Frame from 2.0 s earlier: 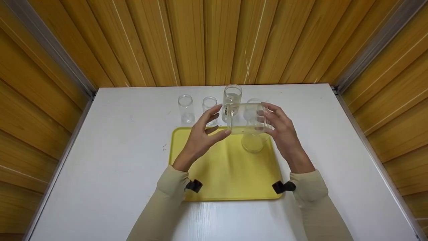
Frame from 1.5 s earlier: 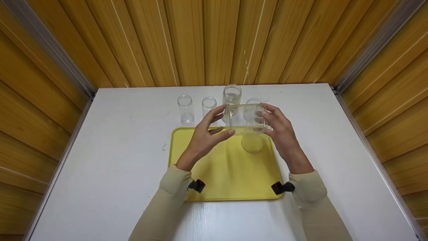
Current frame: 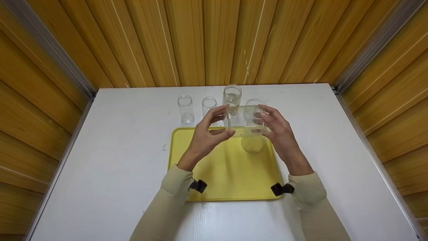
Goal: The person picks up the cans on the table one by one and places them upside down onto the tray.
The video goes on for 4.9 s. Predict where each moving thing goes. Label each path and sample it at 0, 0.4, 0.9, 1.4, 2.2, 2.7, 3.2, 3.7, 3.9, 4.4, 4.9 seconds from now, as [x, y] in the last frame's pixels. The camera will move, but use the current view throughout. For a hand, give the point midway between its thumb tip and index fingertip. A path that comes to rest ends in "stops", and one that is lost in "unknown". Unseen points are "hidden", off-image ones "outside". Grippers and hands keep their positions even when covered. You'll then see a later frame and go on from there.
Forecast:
wide clear plastic jar: [245, 121] [242, 121] [227, 120] [217, 121] [206, 122] [202, 122] [201, 122] [200, 125] [200, 127] [198, 130] [196, 131]
left hand: [234, 121] [229, 121] [215, 121] [209, 121] [203, 121] [201, 120] [202, 121] [201, 123] [200, 124] [199, 127] [197, 127]
right hand: [264, 112] [265, 113] [273, 111] [278, 110] [280, 119] [279, 127] [278, 130] [277, 132] [276, 133] [274, 137] [275, 139]

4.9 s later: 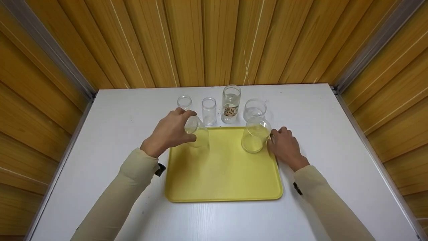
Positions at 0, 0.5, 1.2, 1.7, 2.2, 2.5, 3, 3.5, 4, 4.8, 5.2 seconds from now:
wide clear plastic jar: [195, 132] [192, 132] [190, 133] [188, 136] stops
left hand: [197, 128] [196, 128] [196, 129] [196, 131] [195, 133] [195, 134] [194, 135] [197, 136] [195, 136] [195, 114] [191, 105]

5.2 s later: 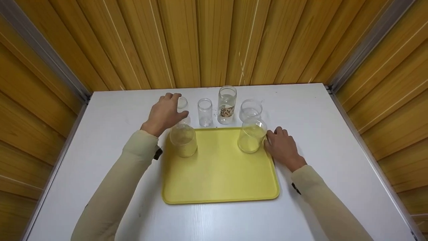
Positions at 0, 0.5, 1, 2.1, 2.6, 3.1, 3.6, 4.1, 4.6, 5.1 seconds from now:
tall slim clear plastic jar: [183, 111] [183, 111] [183, 111] [182, 111] [182, 111] [181, 111] [177, 110] [174, 108] [171, 100] [178, 97]
left hand: [187, 106] [183, 103] [183, 103] [185, 104] [187, 104] [185, 104] [183, 106] [180, 105] [177, 103] [179, 107]

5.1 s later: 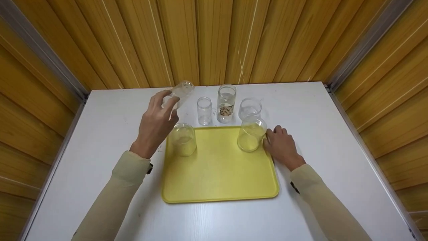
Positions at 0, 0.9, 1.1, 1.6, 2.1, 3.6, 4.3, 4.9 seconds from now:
tall slim clear plastic jar: [178, 96] [199, 105] [201, 107] [202, 111] [205, 118] [207, 126] [210, 128] [213, 129]
left hand: [179, 106] [185, 116] [186, 117] [185, 119] [186, 124] [187, 129] [190, 130] [193, 130]
right hand: [271, 139] [271, 140] [271, 140] [271, 140] [271, 139] [273, 129] [276, 111] [252, 121]

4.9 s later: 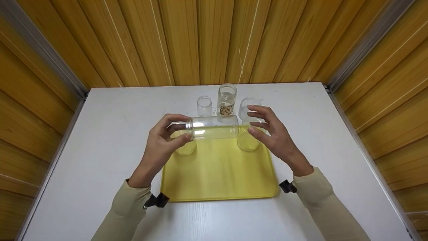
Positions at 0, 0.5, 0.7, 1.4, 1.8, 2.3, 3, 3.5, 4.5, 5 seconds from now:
tall slim clear plastic jar: [213, 128] [215, 129] [217, 129] [219, 130] [219, 130] [221, 130] [224, 130] [234, 135] [246, 143] [251, 150]
left hand: [193, 129] [196, 129] [197, 130] [199, 131] [199, 131] [200, 131] [185, 124] [170, 119] [162, 130] [165, 133]
right hand: [253, 120] [245, 128] [243, 130] [241, 132] [241, 133] [242, 133] [246, 131] [247, 135] [249, 145] [252, 148]

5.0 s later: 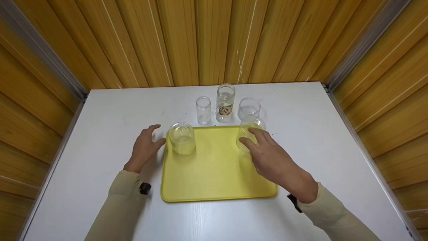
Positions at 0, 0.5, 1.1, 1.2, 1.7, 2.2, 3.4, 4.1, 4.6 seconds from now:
tall slim clear plastic jar: [250, 149] [251, 153] [252, 158] [252, 158] [253, 159] [255, 160] stops
left hand: [165, 134] [167, 137] [169, 138] [169, 138] [169, 139] [170, 139] [168, 143] stops
right hand: [251, 147] [253, 152] [255, 156] [255, 156] [256, 158] [255, 161] [257, 162] [257, 161] [256, 156]

